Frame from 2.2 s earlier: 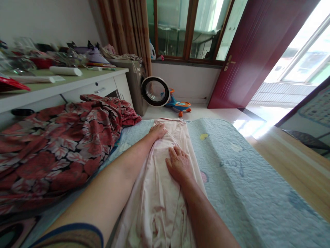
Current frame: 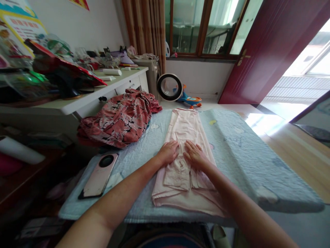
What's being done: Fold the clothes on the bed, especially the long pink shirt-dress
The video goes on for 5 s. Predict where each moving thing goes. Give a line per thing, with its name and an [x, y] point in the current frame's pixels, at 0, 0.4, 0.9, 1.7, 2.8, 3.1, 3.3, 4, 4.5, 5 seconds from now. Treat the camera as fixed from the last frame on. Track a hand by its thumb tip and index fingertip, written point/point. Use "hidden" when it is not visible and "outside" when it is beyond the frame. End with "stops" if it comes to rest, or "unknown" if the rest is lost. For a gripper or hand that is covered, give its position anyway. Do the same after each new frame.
left hand: [177, 153]/[179, 144] [174, 154]/[178, 146] [174, 153]/[178, 147] [174, 148]/[176, 149] [168, 147]/[171, 147] [167, 149]/[172, 148] [168, 149]/[172, 148] [168, 150]/[171, 149] [168, 150]/[171, 148] [167, 150]/[173, 144]
right hand: [185, 152]/[185, 143] [184, 156]/[185, 146] [182, 154]/[182, 145] [184, 160]/[183, 151] [194, 171]/[192, 161] [188, 172]/[183, 167] [174, 186]/[172, 176] [176, 185]/[170, 182] [177, 181]/[173, 182] [178, 182]/[174, 182]

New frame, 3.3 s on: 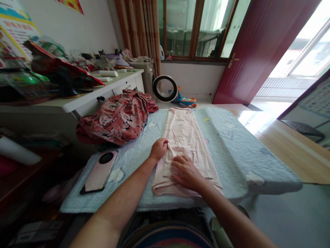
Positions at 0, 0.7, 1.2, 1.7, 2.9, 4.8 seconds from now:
left hand: [166, 144]/[169, 143] [166, 145]/[169, 144] [166, 145]/[169, 143] [165, 145]/[171, 139] [169, 146]/[172, 144] [175, 110]/[174, 110]
right hand: [173, 175]/[171, 167] [174, 175]/[169, 172] [176, 171]/[172, 172] [177, 172]/[173, 172] [177, 171]/[175, 170] [181, 134]/[180, 130]

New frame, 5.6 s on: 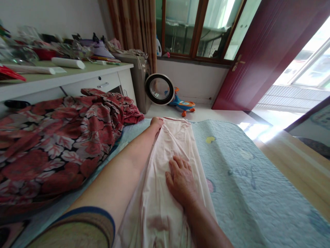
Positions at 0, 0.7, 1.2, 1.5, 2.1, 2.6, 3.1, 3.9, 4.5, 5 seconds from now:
long pale pink shirt-dress: [166, 179] [166, 179] [167, 177] [167, 178] [167, 179] [166, 181] [169, 181] [172, 198] [169, 220] [166, 228]
left hand: [164, 124]/[164, 122] [161, 123]/[163, 123] [164, 129]/[165, 127] [164, 129]/[165, 127] [163, 126]/[164, 124] [172, 136]/[170, 131] [170, 153]/[172, 144] outside/[163, 220] outside outside
right hand: [169, 172]/[168, 164] [169, 172]/[168, 164] [182, 163]/[180, 155] [181, 163]/[181, 155] [181, 164]/[182, 157] [177, 166]/[178, 157] [177, 166]/[178, 157] [182, 171]/[182, 163] outside/[166, 228] outside

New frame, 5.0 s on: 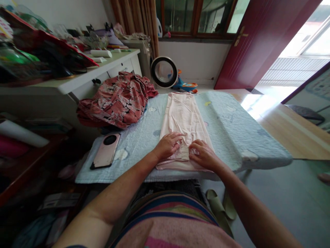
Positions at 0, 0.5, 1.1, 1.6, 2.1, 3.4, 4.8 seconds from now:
left hand: [180, 146]/[184, 142] [182, 147]/[184, 140] [188, 147]/[190, 139] [186, 149]/[188, 139] [163, 162]/[164, 163] [164, 168]/[165, 168] [155, 170]/[157, 172]
right hand: [190, 155]/[189, 151] [191, 154]/[189, 155] [195, 160]/[190, 160] [194, 160]/[189, 156] [198, 167]/[197, 166] [187, 170]/[186, 172] [189, 174]/[189, 176]

